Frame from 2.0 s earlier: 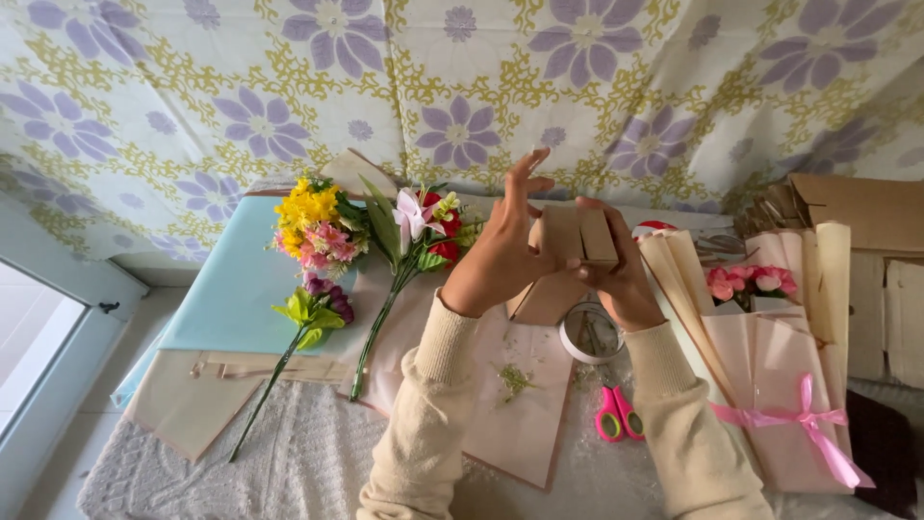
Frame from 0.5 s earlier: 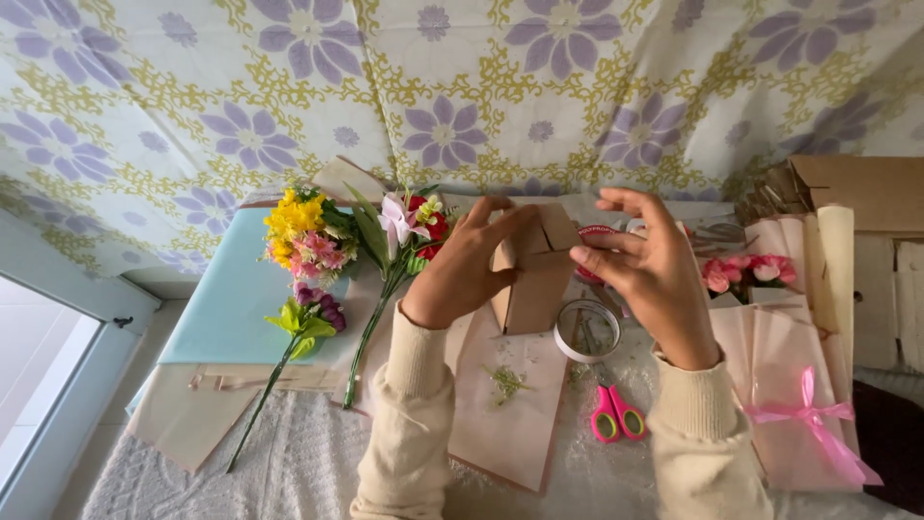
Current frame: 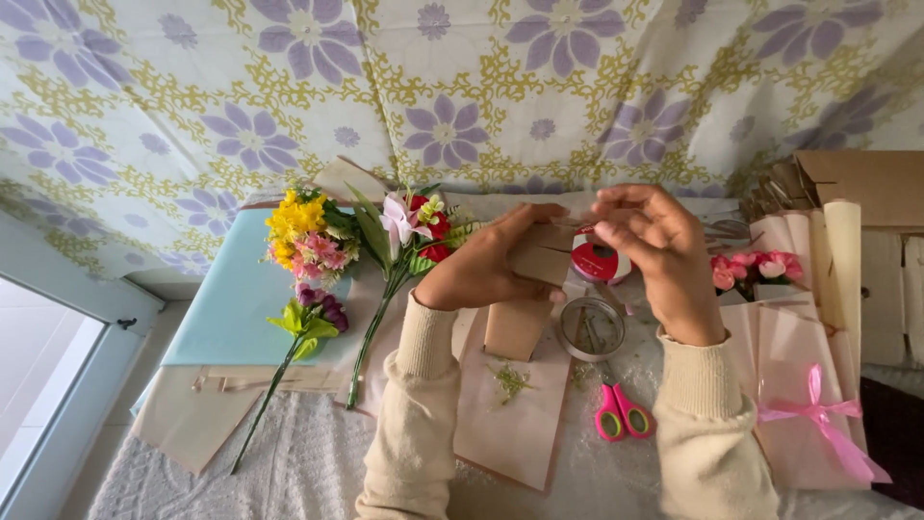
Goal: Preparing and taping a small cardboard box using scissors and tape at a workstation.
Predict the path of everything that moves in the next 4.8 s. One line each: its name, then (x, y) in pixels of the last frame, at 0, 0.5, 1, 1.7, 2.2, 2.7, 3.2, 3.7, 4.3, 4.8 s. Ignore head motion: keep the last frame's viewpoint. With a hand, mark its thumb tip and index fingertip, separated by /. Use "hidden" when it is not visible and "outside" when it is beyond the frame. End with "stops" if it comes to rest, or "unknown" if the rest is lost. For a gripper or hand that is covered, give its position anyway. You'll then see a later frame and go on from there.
strip of clear tape: (575, 224) (590, 238) (572, 255) (579, 261) (578, 263) (575, 263) (578, 266) (575, 261) (574, 260) hidden
left hand: (563, 298)/(566, 213) (561, 303)/(563, 245) (557, 263)/(558, 260) (572, 266)/(569, 266) (577, 270)/(571, 265) (571, 267)/(569, 264) (568, 264)/(568, 264) (567, 266)/(567, 264) (564, 264)/(562, 255) (556, 257)/(550, 245)
right hand: (600, 227)/(605, 194) (621, 230)/(623, 220) (577, 261)/(579, 262) (579, 259)/(585, 261) (580, 273)/(589, 272) (569, 273)/(586, 264) (566, 293)/(597, 250) (562, 274)/(572, 248) (580, 253)/(577, 248) (549, 284)/(574, 223)

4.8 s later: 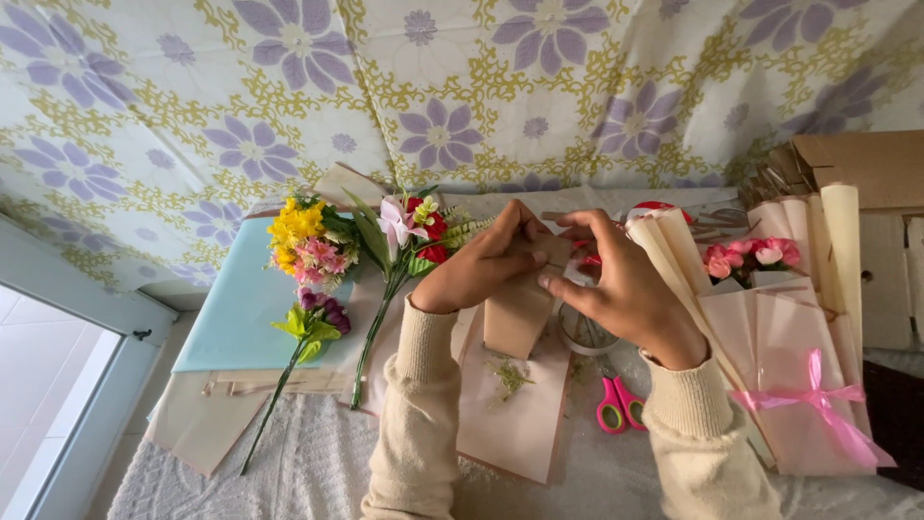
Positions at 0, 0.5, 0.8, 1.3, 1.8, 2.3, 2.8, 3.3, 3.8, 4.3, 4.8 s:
small brown cardboard box: (521, 298) (517, 298) (521, 299) (518, 304) (513, 301) (515, 299) (519, 304) (530, 295) (547, 287) (535, 276) (542, 252)
left hand: (542, 252)/(536, 241) (534, 249)/(527, 239) (535, 254)/(531, 244) (534, 256)/(531, 245) (530, 255)/(530, 243) (536, 250)/(530, 242) (551, 287)/(532, 244) (546, 303)/(511, 229) (541, 328)/(562, 234) (527, 325)/(565, 250) (545, 336)/(591, 254)
right hand: (536, 279)/(560, 219) (544, 283)/(544, 229) (557, 283)/(550, 237) (558, 289)/(549, 236) (557, 257)/(553, 244) (545, 243)/(551, 239) (545, 234)/(550, 244) (564, 250)/(565, 252) (548, 268)/(549, 240) (572, 255)/(553, 261) (570, 213)/(574, 198)

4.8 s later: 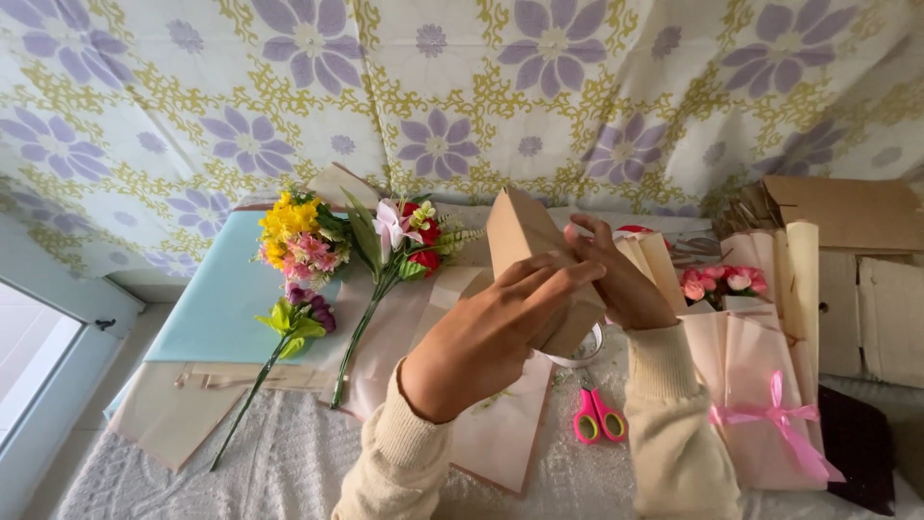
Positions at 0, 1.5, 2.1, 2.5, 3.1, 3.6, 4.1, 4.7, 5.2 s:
small brown cardboard box: (537, 264) (525, 308) (522, 321) (532, 351) (508, 329) (505, 305) (507, 297) (503, 296) (506, 310)
pink-handled scissors: (595, 412) (593, 406) (643, 400) (607, 289) (522, 250) (568, 248) (578, 277) (575, 266) (586, 254)
left hand: (536, 345)/(586, 268) (561, 346)/(523, 237) (522, 258)/(504, 262) (532, 272)/(517, 284) (479, 269)/(494, 265) (496, 272)/(471, 283) (480, 264)/(467, 214) (498, 293)/(512, 271) (490, 288)/(503, 254)
right hand: (566, 230)/(568, 216) (592, 424)/(622, 414) (668, 424)/(655, 397) (601, 304)/(605, 275) (509, 279)/(517, 258) (555, 245)/(555, 245) (541, 284)/(552, 261) (541, 283)/(568, 255) (548, 282)/(565, 246)

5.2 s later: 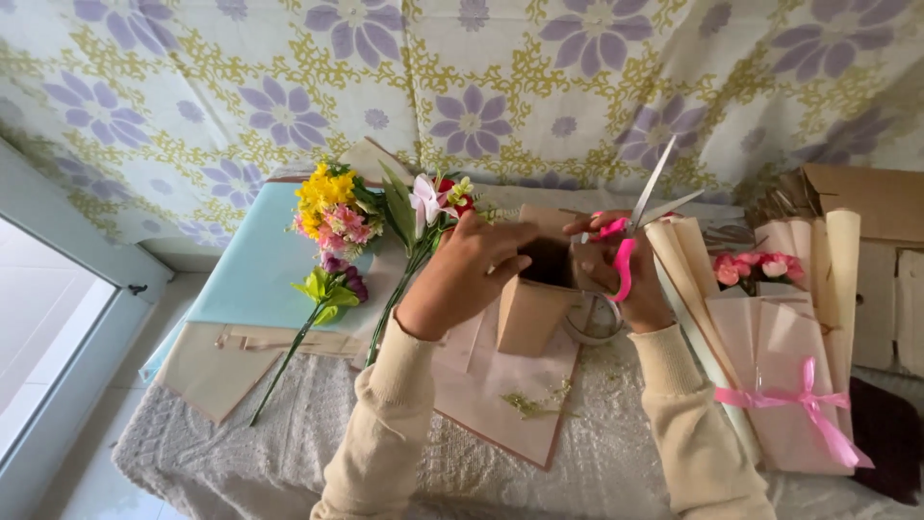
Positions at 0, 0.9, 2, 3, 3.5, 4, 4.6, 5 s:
small brown cardboard box: (540, 286) (561, 284) (551, 292) (554, 303) (534, 320) (537, 334) (545, 307) (545, 309)
pink-handled scissors: (630, 231) (623, 247) (626, 264) (623, 264) (628, 276) (618, 277) (630, 279) (632, 282)
left hand: (527, 263)/(541, 231) (538, 281)/(542, 252) (517, 292)/(533, 264) (519, 280)/(541, 254) (510, 271)/(541, 277) (513, 271)/(526, 293) (541, 349)/(549, 280) (531, 349)/(549, 274)
right hand: (581, 261)/(600, 226) (651, 264)/(608, 237) (625, 308)/(629, 286) (624, 285)/(628, 286) (635, 325)/(612, 263) (629, 331)/(659, 286) (632, 336)/(663, 286) (639, 326)/(662, 302)

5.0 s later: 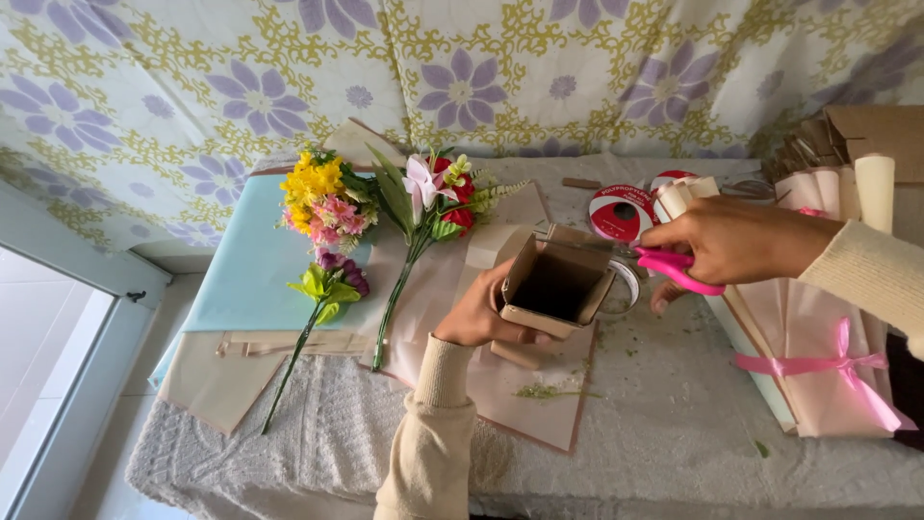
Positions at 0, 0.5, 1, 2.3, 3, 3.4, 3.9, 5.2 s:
small brown cardboard box: (553, 296) (558, 296) (553, 298) (542, 268) (538, 270) (524, 267) (554, 284) (580, 293)
pink-handled scissors: (644, 259) (639, 264) (629, 262) (610, 266) (600, 263) (611, 262) (630, 237) (643, 253)
left hand: (541, 341)/(555, 258) (549, 344)/(561, 255) (536, 342)/(556, 251) (563, 311)/(525, 211) (558, 315)/(524, 230) (537, 315)/(516, 241) (563, 332)/(548, 237) (573, 348)/(571, 248)
right hand: (654, 306)/(678, 277) (649, 322)/(690, 273) (636, 316)/(664, 278) (591, 283)/(594, 285) (591, 289)/(607, 295) (596, 318)/(591, 279) (635, 297)/(644, 248) (652, 305)/(684, 266)

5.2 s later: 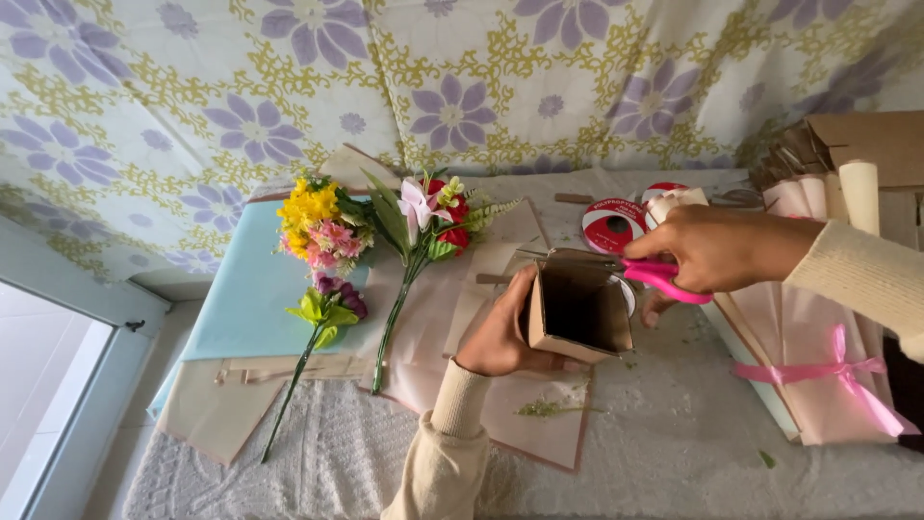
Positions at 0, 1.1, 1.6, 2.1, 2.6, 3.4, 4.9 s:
small brown cardboard box: (575, 311) (561, 310) (560, 309) (572, 316) (573, 317) (566, 313) (532, 319)
left hand: (570, 367)/(563, 266) (561, 352)/(551, 253) (556, 349)/(553, 259) (570, 364)/(559, 258) (564, 361)/(558, 259) (547, 351)/(550, 247) (521, 329)/(540, 264)
right hand: (648, 319)/(676, 280) (635, 340)/(637, 295) (650, 325)/(676, 290) (644, 315)/(657, 293) (648, 302)/(645, 293) (629, 313)/(624, 299) (629, 305)/(645, 285)

